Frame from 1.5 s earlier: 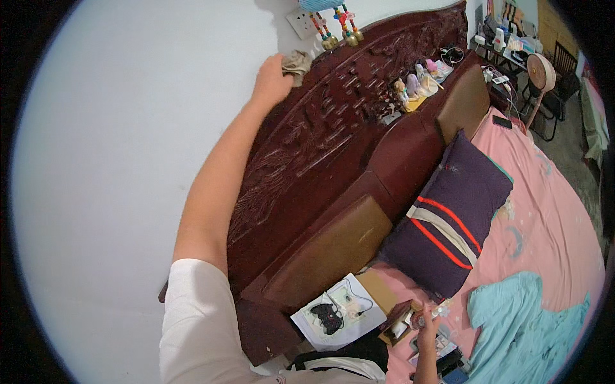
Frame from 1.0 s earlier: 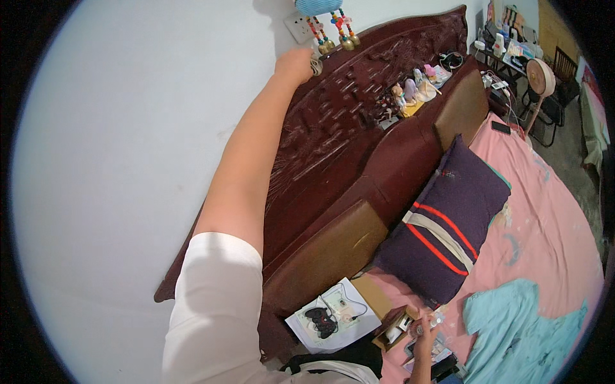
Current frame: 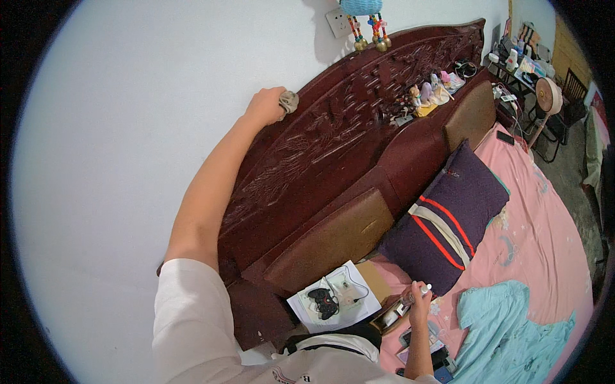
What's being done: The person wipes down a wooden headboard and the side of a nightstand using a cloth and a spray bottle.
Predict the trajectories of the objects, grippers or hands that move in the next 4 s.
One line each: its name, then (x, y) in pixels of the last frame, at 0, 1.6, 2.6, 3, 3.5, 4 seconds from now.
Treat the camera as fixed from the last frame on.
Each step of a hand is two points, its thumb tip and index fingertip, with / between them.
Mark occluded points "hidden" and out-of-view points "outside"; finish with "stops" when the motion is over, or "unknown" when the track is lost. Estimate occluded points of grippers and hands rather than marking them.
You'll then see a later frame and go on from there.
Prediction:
beige cleaning cloth: (288, 101) (238, 166) (294, 103) (263, 137) (220, 195) (208, 212)
small clear spray bottle: (416, 295) (373, 302) (401, 302) (381, 295) (328, 302) (314, 308)
left hand: (278, 107)/(284, 95) (231, 173)/(235, 161) (287, 109)/(288, 101) (255, 147)/(259, 132) (214, 203)/(217, 189) (203, 218)/(205, 206)
right hand: (415, 283)/(411, 292) (365, 294)/(367, 300) (399, 290)/(399, 298) (371, 290)/(374, 296) (318, 298)/(323, 304) (303, 307)/(310, 311)

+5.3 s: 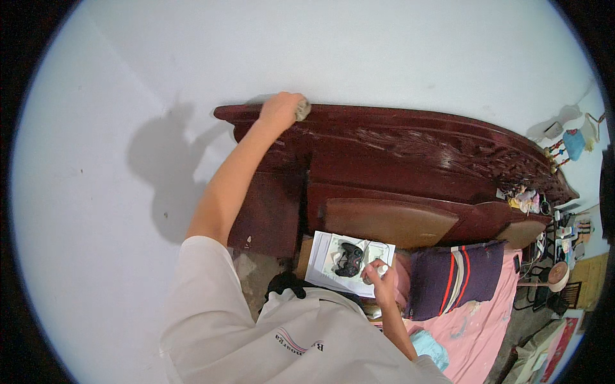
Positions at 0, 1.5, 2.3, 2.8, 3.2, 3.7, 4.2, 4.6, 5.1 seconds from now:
beige cleaning cloth: (303, 109) (289, 110) (261, 114) (242, 114) (228, 114) (208, 123) (211, 146) (222, 154) (215, 134)
small clear spray bottle: (376, 274) (343, 278) (290, 272) (279, 270) (275, 256) stops
left hand: (297, 108)/(302, 104) (278, 113)/(286, 106) (251, 114)/(258, 107) (277, 115)/(281, 110) (220, 116)/(227, 105) (205, 126)/(208, 112) (202, 143)/(212, 141) (207, 144)/(221, 144) (205, 126)/(216, 128)
right hand: (368, 267)/(369, 272) (339, 270)/(341, 276) (283, 263)/(285, 269) (273, 260)/(275, 266) (267, 247)/(271, 255) stops

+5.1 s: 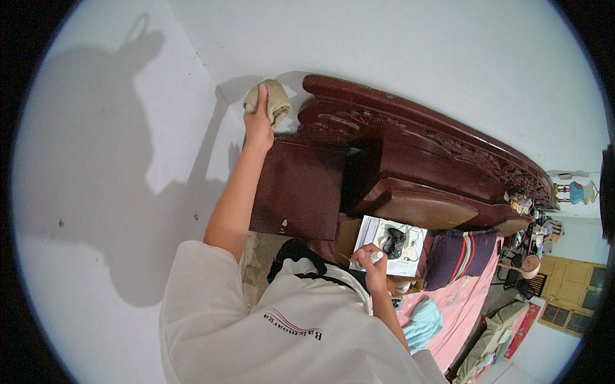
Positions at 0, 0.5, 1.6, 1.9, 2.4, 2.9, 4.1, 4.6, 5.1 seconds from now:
beige cleaning cloth: (270, 101) (291, 80) (295, 96) (305, 105) (312, 107) (294, 138) (304, 127) (271, 232) (276, 234)
small clear spray bottle: (368, 259) (365, 261) (360, 259) (359, 258) (357, 259) (354, 262) (352, 260) (317, 157) (313, 143)
left hand: (262, 88)/(266, 90) (283, 88)/(291, 66) (294, 90)/(289, 82) (305, 101)/(300, 92) (305, 110)/(306, 93) (293, 139)/(285, 127) (306, 121)/(297, 121) (275, 226)/(259, 228) (276, 229)/(260, 230)
right hand: (358, 251)/(357, 257) (354, 254)/(355, 259) (349, 252)/(351, 257) (348, 252)/(350, 257) (344, 252)/(346, 257) (342, 255)/(343, 261) (342, 253)/(343, 258) (330, 142)/(312, 157) (325, 128)/(309, 144)

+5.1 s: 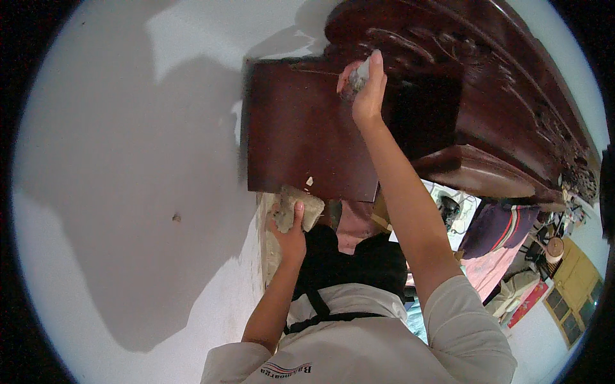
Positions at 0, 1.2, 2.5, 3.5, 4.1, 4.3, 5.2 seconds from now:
beige cleaning cloth: (300, 208) (353, 44) (325, 55) (371, 42) (350, 63) (350, 69) (379, 71)
small clear spray bottle: (357, 78) (457, 178) (451, 174) (460, 171) (472, 178) (472, 179) (467, 180)
left hand: (300, 206)/(278, 202) (359, 31)/(343, 34) (329, 51)/(315, 50) (381, 41)/(351, 39) (354, 63)/(343, 65) (352, 68)/(343, 70) (385, 73)/(370, 70)
right hand: (379, 54)/(349, 78) (450, 183)/(457, 174) (445, 178)/(453, 171) (453, 175)/(464, 179) (459, 185)/(464, 177) (460, 186)/(465, 179) (456, 186)/(460, 176)

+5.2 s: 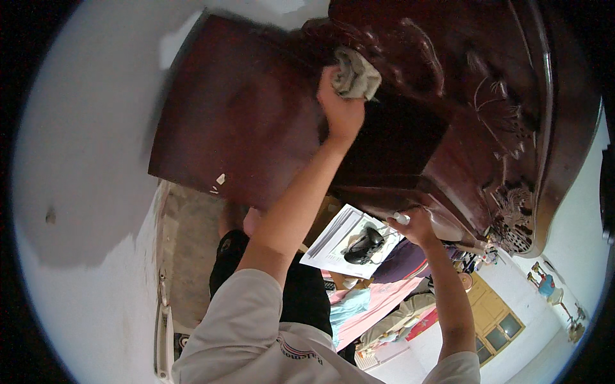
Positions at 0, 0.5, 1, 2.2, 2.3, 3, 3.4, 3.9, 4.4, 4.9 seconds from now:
beige cleaning cloth: (356, 74) (377, 72) (406, 95) (399, 97) (383, 87) (399, 107) (361, 69) (413, 97) (407, 97) (389, 125)
left hand: (362, 79)/(347, 68) (388, 77)/(370, 63) (406, 103)/(401, 82) (389, 106)/(393, 82) (381, 96)/(378, 71) (397, 112)/(392, 95) (356, 75)/(351, 60) (401, 105)/(402, 83) (399, 107)/(398, 81) (383, 132)/(388, 110)

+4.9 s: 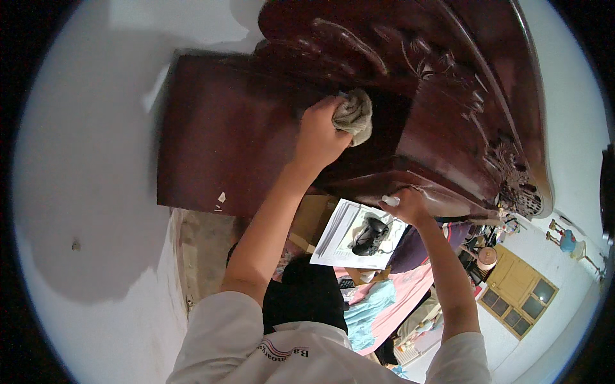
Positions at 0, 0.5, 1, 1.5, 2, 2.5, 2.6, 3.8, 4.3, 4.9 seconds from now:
beige cleaning cloth: (354, 115) (389, 90) (335, 53) (325, 51) (359, 71) (374, 87) (383, 108) (411, 62) (343, 151) (273, 89)
small clear spray bottle: (392, 201) (390, 200) (388, 197) (386, 195) (383, 195) (381, 194) (380, 193) (374, 188) (379, 189) (395, 200)
left hand: (350, 124)/(349, 102) (401, 84)/(390, 80) (341, 48)/(331, 39) (331, 44)/(315, 35) (368, 66)/(349, 57) (367, 93)/(365, 76) (365, 109)/(366, 95) (392, 68)/(415, 35) (328, 158)/(342, 133) (273, 84)/(263, 79)
right hand: (380, 205)/(389, 198) (379, 203)/(389, 198) (378, 202)/(387, 195) (377, 201)/(387, 195) (372, 201)/(384, 192) (370, 200)/(380, 189) (369, 200)/(379, 191) (367, 196)/(378, 188) (369, 197)/(381, 193) (382, 201)/(392, 197)

